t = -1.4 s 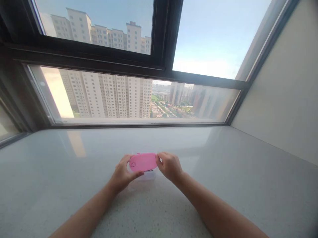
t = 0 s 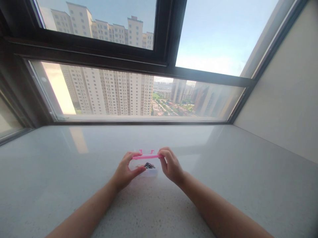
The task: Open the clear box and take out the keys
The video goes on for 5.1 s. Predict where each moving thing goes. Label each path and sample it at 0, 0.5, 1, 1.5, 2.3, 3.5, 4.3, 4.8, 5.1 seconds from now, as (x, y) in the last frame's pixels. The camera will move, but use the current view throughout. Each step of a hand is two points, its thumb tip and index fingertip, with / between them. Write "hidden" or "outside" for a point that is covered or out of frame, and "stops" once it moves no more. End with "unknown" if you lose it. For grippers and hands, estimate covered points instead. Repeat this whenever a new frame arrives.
pink oval tray: (146, 157) (142, 153) (119, 145) (108, 160) (112, 174) stops
clear plastic box with pink handle: (147, 169) (147, 169) (145, 169) (156, 153) (152, 156) hidden (111, 146) stops
bunch of black and beige hair clips: (148, 166) (148, 166) (146, 168) (155, 152) (154, 158) hidden (109, 152) (107, 152) (106, 153)
left hand: (145, 166)/(143, 156) (140, 159)/(144, 161) (119, 148)/(119, 152) (105, 158)/(98, 161) (128, 162)/(133, 154) unknown
right hand: (161, 157)/(158, 157) (160, 160)/(162, 144) (151, 179)/(151, 149) (155, 161)/(156, 150) (154, 165)/(154, 149) (157, 164)/(153, 151) (157, 167)/(153, 156) stops

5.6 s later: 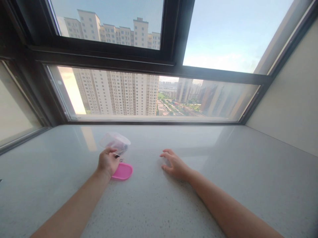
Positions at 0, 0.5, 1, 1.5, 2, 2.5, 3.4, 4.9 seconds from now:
clear plastic box with pink handle: (118, 143) (119, 143) (117, 142) (121, 140) (155, 160) (156, 162) (151, 146) (143, 142)
bunch of black and beige hair clips: (119, 151) (123, 155) (132, 157) stops
small pale hair clip: hidden hidden (125, 166) (125, 166) hidden hidden hidden (122, 153)
left hand: (118, 150)/(117, 141) (122, 148)/(117, 147) (121, 146)/(117, 145) (130, 150)/(122, 137) (140, 170)/(157, 156) (146, 168)/(151, 152) (138, 163)/(133, 151) (125, 152)/(127, 153)
right hand: (164, 167)/(160, 157) (164, 167)/(160, 157) (164, 167)/(160, 157) (164, 167)/(160, 156) (158, 177)/(168, 143) (159, 176)/(167, 147) (159, 151)/(156, 140) (163, 158)/(161, 149)

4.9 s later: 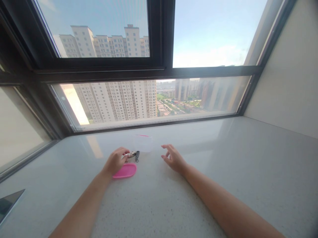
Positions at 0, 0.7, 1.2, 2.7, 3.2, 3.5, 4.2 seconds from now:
left hand: (129, 155)/(130, 156) (136, 160)/(135, 167) (130, 157)/(126, 166) (127, 156)/(124, 164) (128, 156)/(124, 164) (130, 157)/(126, 164) (132, 156)/(127, 164)
right hand: (164, 157)/(161, 148) (162, 158)/(168, 164) stops

